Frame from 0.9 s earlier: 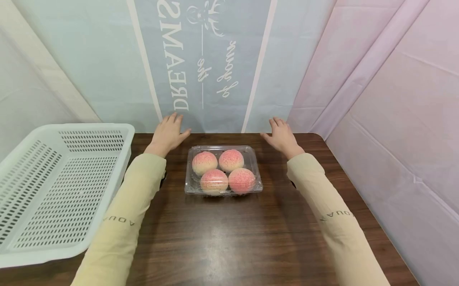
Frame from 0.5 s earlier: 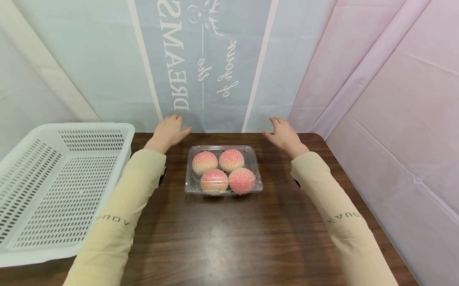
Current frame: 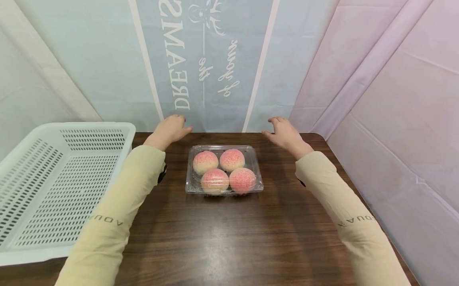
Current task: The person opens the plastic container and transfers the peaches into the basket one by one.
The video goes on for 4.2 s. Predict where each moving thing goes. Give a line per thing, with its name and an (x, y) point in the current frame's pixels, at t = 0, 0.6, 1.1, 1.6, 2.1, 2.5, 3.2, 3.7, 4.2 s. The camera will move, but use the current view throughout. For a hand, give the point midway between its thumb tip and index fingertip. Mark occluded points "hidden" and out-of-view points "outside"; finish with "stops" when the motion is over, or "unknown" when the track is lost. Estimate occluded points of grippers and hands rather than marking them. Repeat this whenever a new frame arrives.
left hand: (189, 124) (194, 126) (196, 127) (196, 126) (198, 126) (198, 129) (198, 135) (196, 138) (193, 142)
right hand: (270, 126) (267, 126) (261, 129) (257, 132) (250, 136) (248, 142) (243, 149) (241, 155) (237, 160)

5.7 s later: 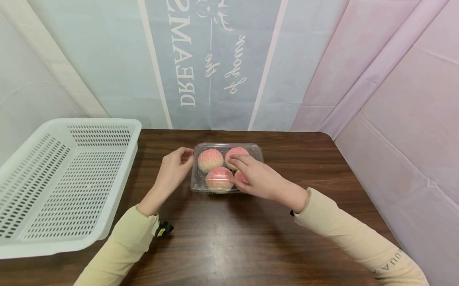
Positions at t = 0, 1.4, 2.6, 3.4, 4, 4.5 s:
left hand: (195, 154) (189, 172) (193, 182) stops
right hand: (233, 170) (229, 179) stops

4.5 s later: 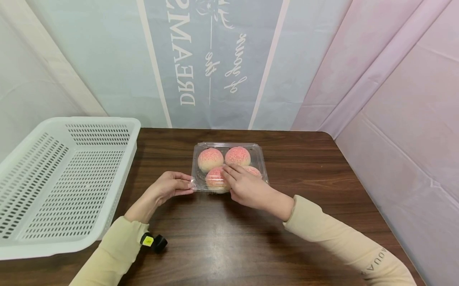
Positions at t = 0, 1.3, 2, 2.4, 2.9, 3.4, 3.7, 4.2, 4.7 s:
left hand: (194, 184) (194, 185) (194, 184) (195, 185) (194, 184) (194, 184) (194, 181) (195, 177) (194, 172)

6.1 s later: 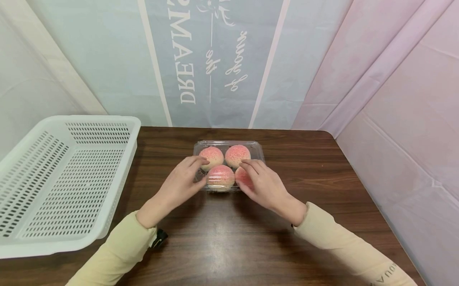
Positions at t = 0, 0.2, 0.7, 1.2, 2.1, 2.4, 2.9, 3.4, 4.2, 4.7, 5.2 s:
left hand: (210, 171) (211, 173) (215, 176) (216, 176) (221, 177) (223, 177) (226, 178) (231, 179) (238, 179) (242, 179) (246, 177)
right hand: (243, 174) (246, 173) (253, 171) (259, 170) (269, 169) (272, 170) (274, 174) (273, 177) stops

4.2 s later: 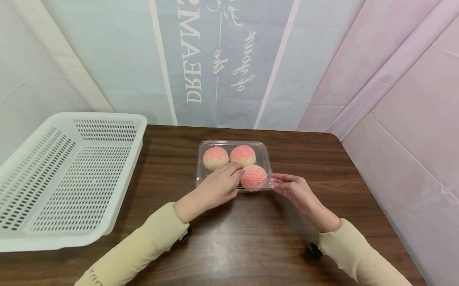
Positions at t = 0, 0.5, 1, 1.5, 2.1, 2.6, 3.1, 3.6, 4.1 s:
left hand: (243, 180) (247, 180) (251, 178) (254, 179) (254, 178) (256, 177) (258, 174) stops

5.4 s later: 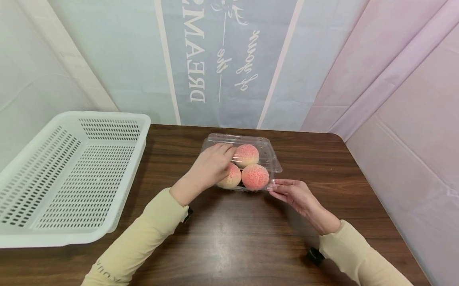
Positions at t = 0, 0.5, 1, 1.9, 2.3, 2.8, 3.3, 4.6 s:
clear plastic clamshell container: (238, 161) (238, 159) (238, 157) (237, 152) stops
left hand: (235, 157) (222, 145) (218, 134) (210, 127) (213, 133) (221, 142) (229, 154) (234, 172)

